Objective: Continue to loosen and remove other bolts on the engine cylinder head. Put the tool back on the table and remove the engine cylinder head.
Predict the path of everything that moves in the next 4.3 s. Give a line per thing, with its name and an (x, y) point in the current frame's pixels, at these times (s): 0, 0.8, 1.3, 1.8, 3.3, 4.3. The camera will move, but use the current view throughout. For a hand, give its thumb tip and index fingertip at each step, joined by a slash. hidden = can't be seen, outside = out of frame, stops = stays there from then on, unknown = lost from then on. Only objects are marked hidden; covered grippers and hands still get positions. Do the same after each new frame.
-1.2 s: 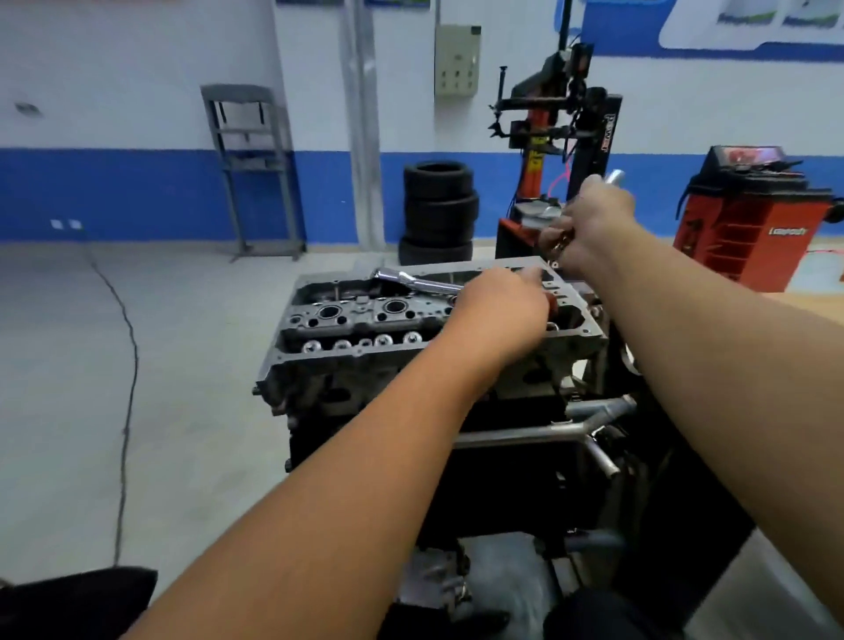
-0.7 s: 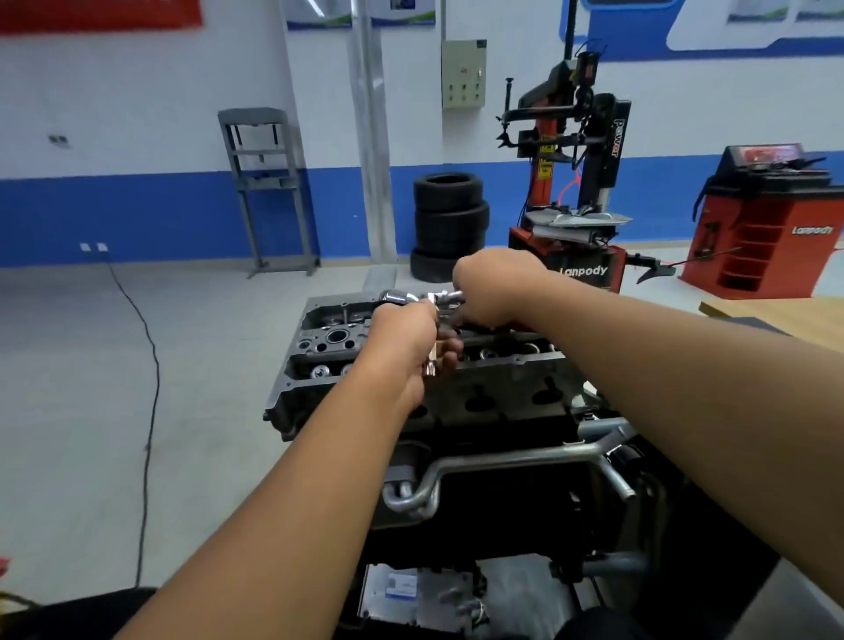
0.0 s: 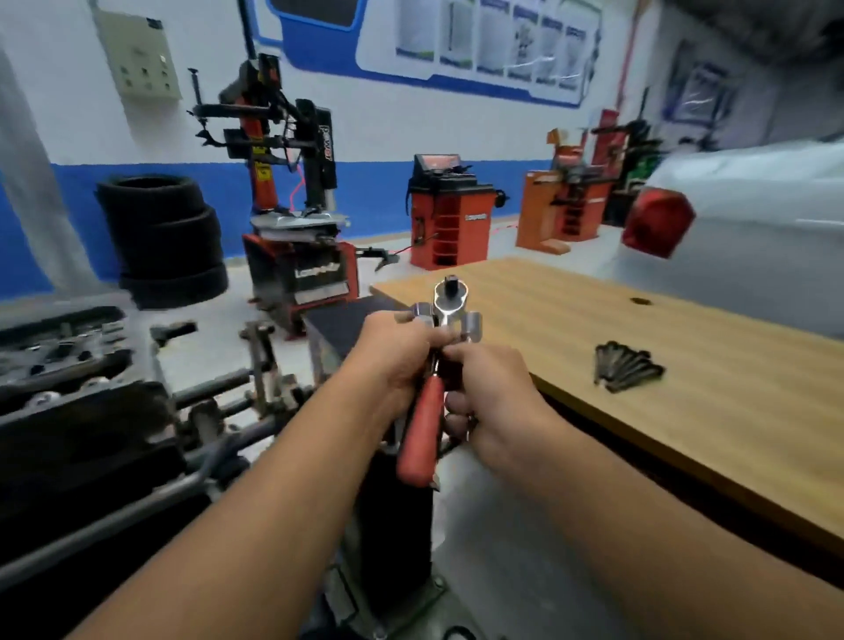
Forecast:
red-handled ratchet wrench: (433, 376) (725, 423) stops
chrome extension bar: (471, 330) (751, 421) stops
chrome bit socket: (422, 317) (707, 405) stops
bunch of long dark bolts: (625, 366) (625, 366) (633, 368) (689, 403) stops
aluminum engine cylinder head: (59, 376) (59, 376) hidden hidden outside (466, 357)
left hand: (453, 344)/(453, 333) (691, 370)/(680, 368) (650, 373)/(659, 378) (419, 372)/(434, 366) outside (350, 266)/(341, 255)
right hand: (443, 358)/(438, 356) (827, 388)/(790, 417) (836, 399)/(802, 422) (591, 316)/(579, 312) (191, 339)/(183, 353) (595, 239)/(612, 230)

